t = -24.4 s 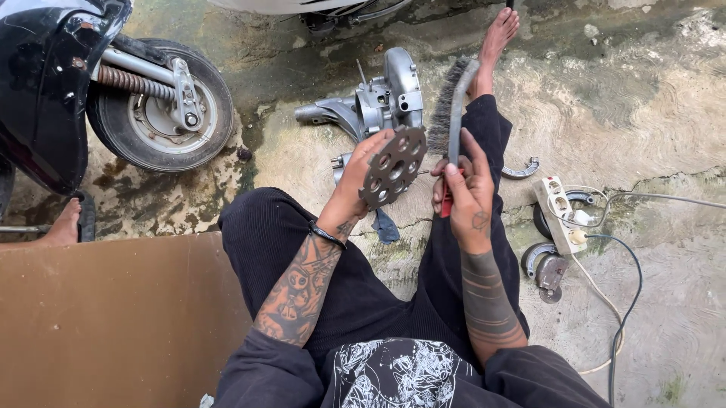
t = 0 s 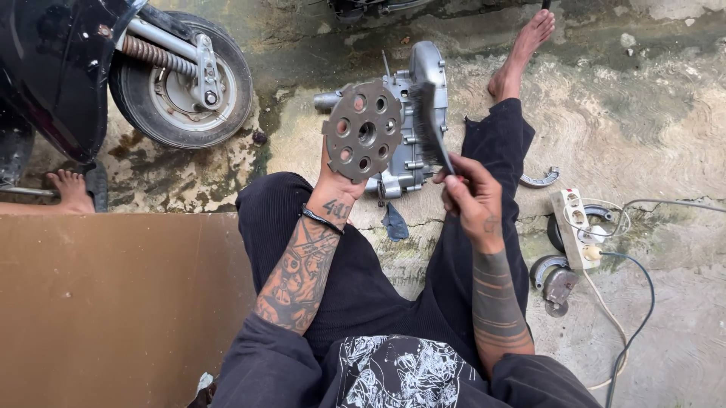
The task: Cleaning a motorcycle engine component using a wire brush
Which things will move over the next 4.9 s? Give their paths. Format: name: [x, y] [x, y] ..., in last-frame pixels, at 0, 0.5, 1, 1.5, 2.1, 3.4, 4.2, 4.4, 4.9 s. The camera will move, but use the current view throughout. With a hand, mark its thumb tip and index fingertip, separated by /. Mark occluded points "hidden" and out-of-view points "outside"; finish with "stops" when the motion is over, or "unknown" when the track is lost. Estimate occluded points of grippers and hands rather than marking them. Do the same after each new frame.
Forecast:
round perforated metal clutch plate: hidden [380, 144] [402, 139] [399, 151] [389, 136] [353, 120] [340, 167] [332, 142] [344, 114]
wire brush with red handle: [434, 138] [436, 147] [403, 178] [464, 133] [450, 163] [363, 160] [371, 132] [357, 140] [358, 123]
right hand: [449, 184]/[444, 161] [450, 193]/[445, 170] [444, 202]/[433, 180] [472, 174]/[464, 155] [475, 187]/[458, 175] [404, 164]/[411, 154] [372, 103]/[389, 85] [354, 110]/[370, 96] [345, 80]/[358, 78]

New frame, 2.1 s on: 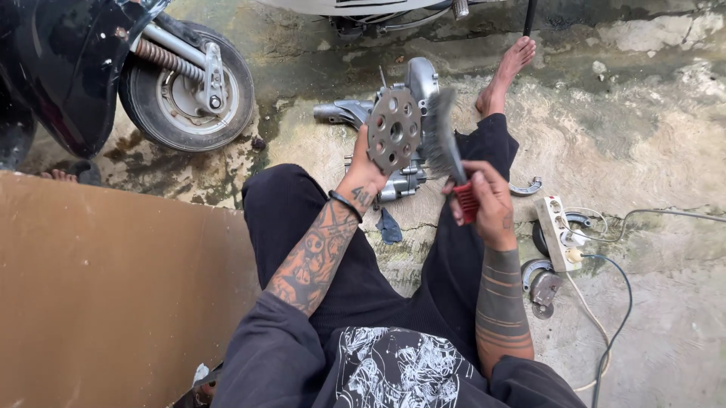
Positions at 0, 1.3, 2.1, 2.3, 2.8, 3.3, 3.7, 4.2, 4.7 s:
round perforated metal clutch plate: [395, 130] [366, 110] [349, 157] [342, 135] [353, 111] [365, 110] [358, 124] [366, 136] [364, 138]
wire brush with red handle: [451, 153] [381, 133] [381, 122] [367, 130] [367, 117] [376, 109] [360, 156] [380, 103] [372, 124]
left hand: [389, 106]/[404, 108] [368, 105]/[381, 104] [345, 141]/[352, 133] [342, 120]/[348, 112] [359, 104]/[362, 96] [358, 115]/[372, 115] [346, 122]/[356, 125] [355, 127]/[369, 128] [350, 135]/[366, 131]
right hand: [475, 174]/[459, 164] [419, 134]/[424, 128] [383, 95]/[398, 81] [365, 102]/[380, 91] [357, 78]/[368, 77] [369, 70]/[386, 77] [357, 94]/[374, 101] [379, 68]/[398, 81] [373, 77]/[390, 86]

